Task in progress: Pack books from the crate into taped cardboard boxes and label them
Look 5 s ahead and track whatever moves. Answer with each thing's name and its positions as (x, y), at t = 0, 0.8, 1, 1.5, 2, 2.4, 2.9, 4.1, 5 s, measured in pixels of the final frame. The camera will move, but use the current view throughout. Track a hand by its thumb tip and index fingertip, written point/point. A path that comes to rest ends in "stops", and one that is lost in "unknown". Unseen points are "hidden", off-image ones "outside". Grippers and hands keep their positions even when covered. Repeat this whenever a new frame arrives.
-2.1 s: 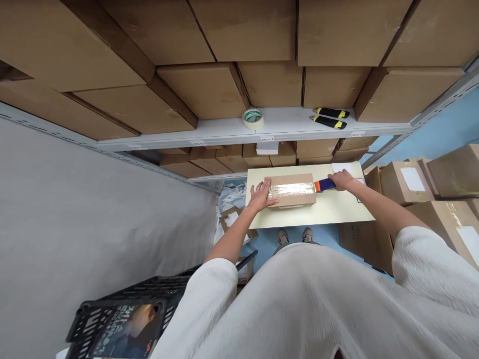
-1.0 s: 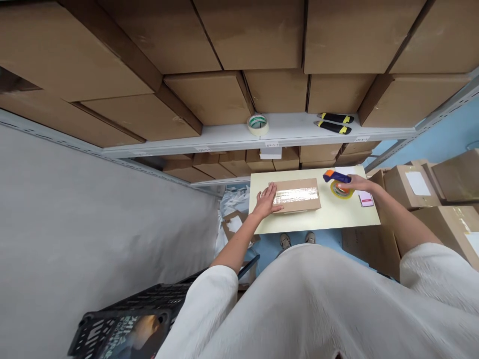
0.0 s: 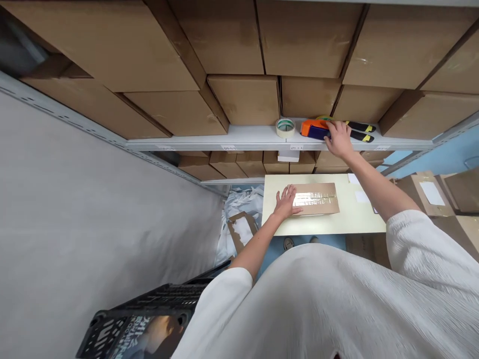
left hand: (302, 209)/(297, 189) (316, 210)/(308, 191) (330, 204)/(326, 189) (358, 205)/(359, 197) (353, 207)/(352, 202) (351, 199)/(349, 192) (359, 191)/(356, 188) (360, 193)/(359, 187) (350, 191)/(356, 189)
right hand: (324, 142)/(324, 126) (323, 208)/(322, 194) (342, 202)/(338, 193) (360, 208)/(356, 201) (355, 208)/(352, 200) (362, 195)/(357, 193) (362, 191)/(361, 188) (362, 192)/(359, 187) (373, 193)/(366, 191)

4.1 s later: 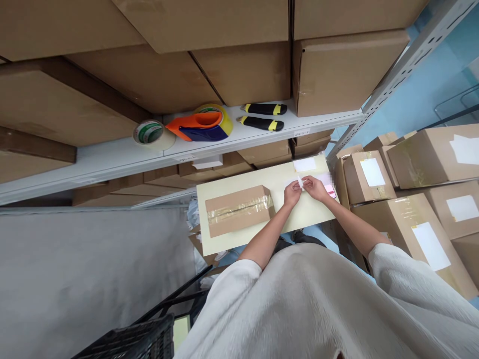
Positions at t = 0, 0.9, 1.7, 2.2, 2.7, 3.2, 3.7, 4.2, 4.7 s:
white adhesive label: (302, 182) (303, 183) (298, 182) (283, 170) (288, 178) (281, 182) (269, 181) (236, 204) (240, 209)
left hand: (302, 188)/(302, 181) (292, 188)/(297, 185) (292, 188)/(296, 183) (280, 176)/(279, 168) (282, 181)/(283, 173) (282, 186)/(283, 178) (262, 190)/(260, 179) (216, 209)/(217, 208) (223, 220)/(218, 210)
right hand: (305, 187)/(302, 181) (320, 183)/(314, 181) (313, 198)/(314, 182) (316, 195)/(317, 184) (318, 193)/(315, 187) (311, 195)/(308, 185) (283, 190)/(282, 177) (246, 203)/(251, 202) (252, 211)/(253, 197)

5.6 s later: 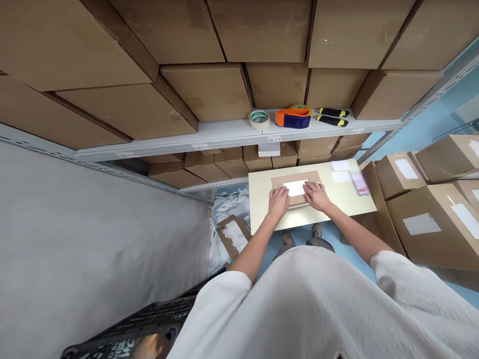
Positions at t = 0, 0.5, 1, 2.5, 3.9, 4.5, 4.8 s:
small taped cardboard box: (296, 188) (296, 190) (296, 189) (415, 199) outside outside outside
white adhesive label: (296, 187) (297, 189) (296, 189) (428, 203) outside outside outside
left hand: (288, 197)/(293, 192) (284, 198)/(279, 187) (284, 198)/(278, 186) (401, 212)/(395, 190) outside outside (452, 198)/(473, 185)
right hand: (305, 195)/(302, 187) (305, 188)/(318, 175) (311, 187)/(319, 180) (444, 203)/(453, 187) outside outside outside

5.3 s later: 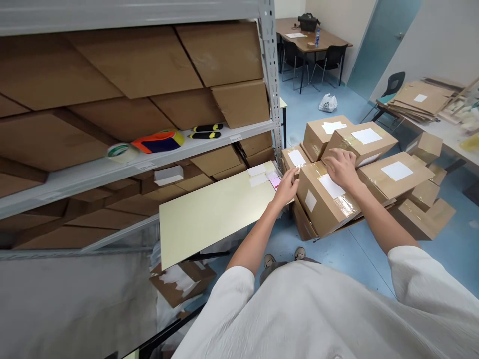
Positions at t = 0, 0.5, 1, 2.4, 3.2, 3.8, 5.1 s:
dark-covered book: hidden outside outside outside outside outside (155, 251)
left hand: (297, 180)/(300, 169) (231, 203)/(234, 192) (169, 236)/(169, 224) outside outside unknown
right hand: (328, 167)/(322, 160) (263, 190)/(260, 185) (193, 214)/(188, 212) outside outside outside (144, 238)/(159, 232)

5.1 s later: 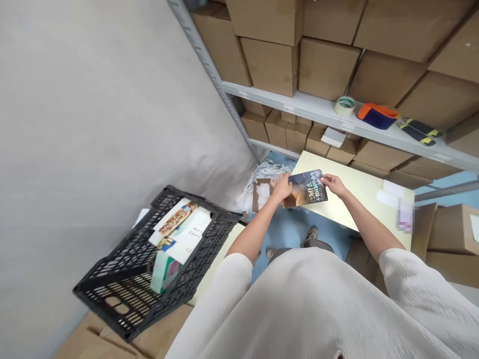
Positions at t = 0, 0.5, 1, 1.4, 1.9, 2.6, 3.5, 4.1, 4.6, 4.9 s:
dark-covered book: (305, 187) (328, 178) (323, 180) (319, 177) (319, 176) (323, 175) (317, 174) (318, 174) (318, 173) (321, 167)
left hand: (290, 184)/(292, 175) (319, 189)/(320, 182) (321, 196)/(322, 190) (315, 196)/(317, 187) (311, 197)/(315, 185) (320, 183)/(318, 179) (310, 175)/(307, 169) (311, 187)/(314, 178) (315, 184)/(316, 178) (319, 169)/(320, 170)
right hand: (318, 179)/(320, 180) (336, 184)/(342, 188) (336, 193)/(334, 191) (324, 193)/(324, 190) (324, 187)/(328, 184) (325, 185)/(329, 185) (320, 191)/(320, 187) (321, 189)/(324, 185) (321, 183)/(325, 185) (319, 176)/(321, 176)

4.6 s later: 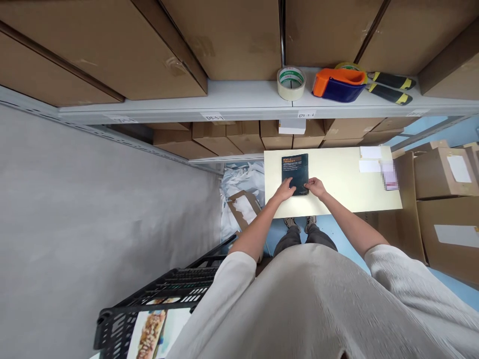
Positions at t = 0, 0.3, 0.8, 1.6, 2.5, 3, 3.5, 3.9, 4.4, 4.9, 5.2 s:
dark-covered book: (295, 174) (296, 167) (291, 175) (284, 171) (281, 168) stops
black and yellow utility knife: (389, 94) (389, 94) (389, 94) (389, 94) (389, 94) (389, 94) (389, 94) (384, 92) (386, 143) (375, 184) (375, 185)
left hand: (297, 188)/(295, 178) (295, 171)/(296, 169) (287, 180)/(285, 174) (279, 194)/(281, 181) (276, 189)/(278, 178) (289, 201)/(291, 192) (300, 195)/(304, 188) (317, 193)/(320, 186) (322, 195)/(325, 189) (328, 197)/(331, 191) (327, 194)/(330, 189)
right hand: (304, 183)/(308, 182) (299, 181)/(301, 178) (303, 190)/(301, 186) (295, 192)/(291, 187) (301, 187)/(297, 182) (325, 195)/(321, 191) (379, 129)/(380, 119) (388, 104)/(391, 97) (386, 155)/(391, 150) (375, 194)/(376, 192) (374, 194)/(374, 192)

